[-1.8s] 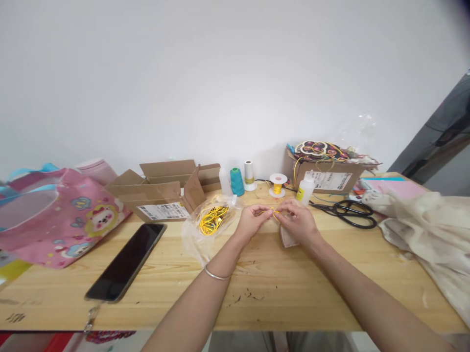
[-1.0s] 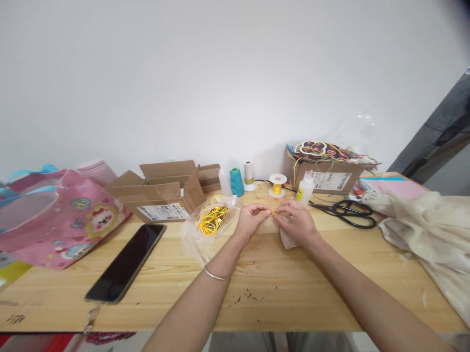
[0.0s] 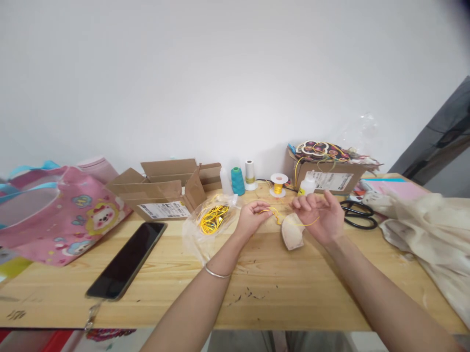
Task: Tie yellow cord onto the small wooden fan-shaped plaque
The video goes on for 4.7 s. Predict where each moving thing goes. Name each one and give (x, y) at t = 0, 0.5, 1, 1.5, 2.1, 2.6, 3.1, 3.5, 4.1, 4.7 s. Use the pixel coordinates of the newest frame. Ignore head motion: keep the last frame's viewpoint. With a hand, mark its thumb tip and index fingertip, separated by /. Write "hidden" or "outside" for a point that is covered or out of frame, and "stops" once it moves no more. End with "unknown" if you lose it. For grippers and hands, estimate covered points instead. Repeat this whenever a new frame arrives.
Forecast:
right hand: (317, 192)/(300, 209) (277, 215)/(275, 217) (277, 213)/(274, 215) (279, 212)/(273, 212) (291, 202)/(286, 201) (276, 214)/(272, 207) (278, 211)/(274, 213) stops

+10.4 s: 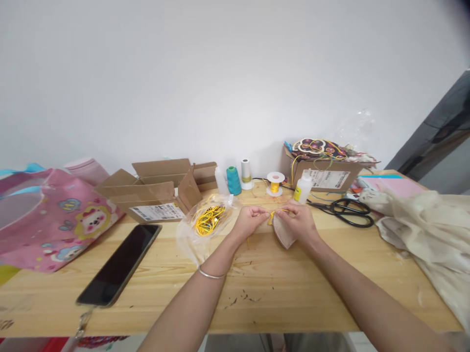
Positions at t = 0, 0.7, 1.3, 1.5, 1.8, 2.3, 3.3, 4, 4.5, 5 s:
right hand: (278, 210)/(277, 213) (280, 209)/(282, 213) (275, 215)/(266, 213) (271, 217)/(268, 213) (272, 217)/(268, 214) (270, 217)/(270, 214) (270, 220)/(269, 211) (270, 220)/(271, 210) (273, 217)/(272, 212) (274, 217)/(272, 216)

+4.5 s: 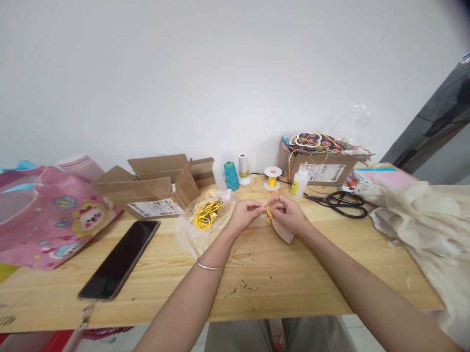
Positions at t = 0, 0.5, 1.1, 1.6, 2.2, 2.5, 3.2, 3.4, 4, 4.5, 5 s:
wooden fan-shaped plaque: (283, 231) (281, 231) (280, 231) (280, 230) (280, 233) (282, 229) (283, 228) (283, 226) (281, 223) (280, 222) (278, 220)
left hand: (267, 209)/(267, 207) (267, 210)/(266, 202) (268, 211)/(268, 201) (267, 211)/(267, 201) (267, 210)/(266, 196) (267, 209)/(266, 195) (267, 210)/(267, 195) (266, 210)/(267, 197) (265, 211)/(267, 208) (267, 215)/(268, 212) (265, 210)/(263, 208)
right hand: (270, 210)/(270, 205) (271, 210)/(270, 209) (269, 210)/(267, 211) (269, 210)/(269, 212) (266, 213)/(267, 208) (268, 210)/(270, 205) (270, 212)/(271, 213) (276, 208)/(276, 210) (283, 204)/(280, 201) (284, 202)/(283, 199) (287, 196)/(288, 192)

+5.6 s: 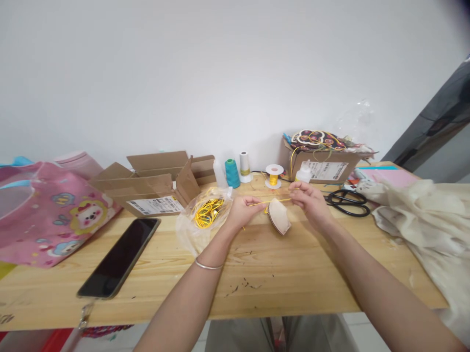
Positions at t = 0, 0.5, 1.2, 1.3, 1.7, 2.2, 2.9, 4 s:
right hand: (290, 193)/(289, 189) (270, 211)/(269, 212) (275, 203)/(273, 204) (276, 202)/(274, 204) (277, 201)/(275, 204) stops

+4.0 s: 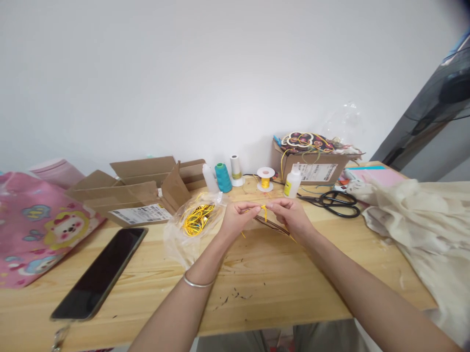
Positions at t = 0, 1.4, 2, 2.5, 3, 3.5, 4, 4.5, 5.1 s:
wooden fan-shaped plaque: (272, 226) (270, 225) (265, 233) (264, 240) (268, 246) (266, 239) (267, 240) stops
right hand: (269, 206)/(267, 208) (263, 215)/(261, 210) (263, 220)/(265, 223) (264, 210)/(260, 212) (262, 210)/(263, 214) (265, 205)/(266, 210) (270, 202)/(270, 207) stops

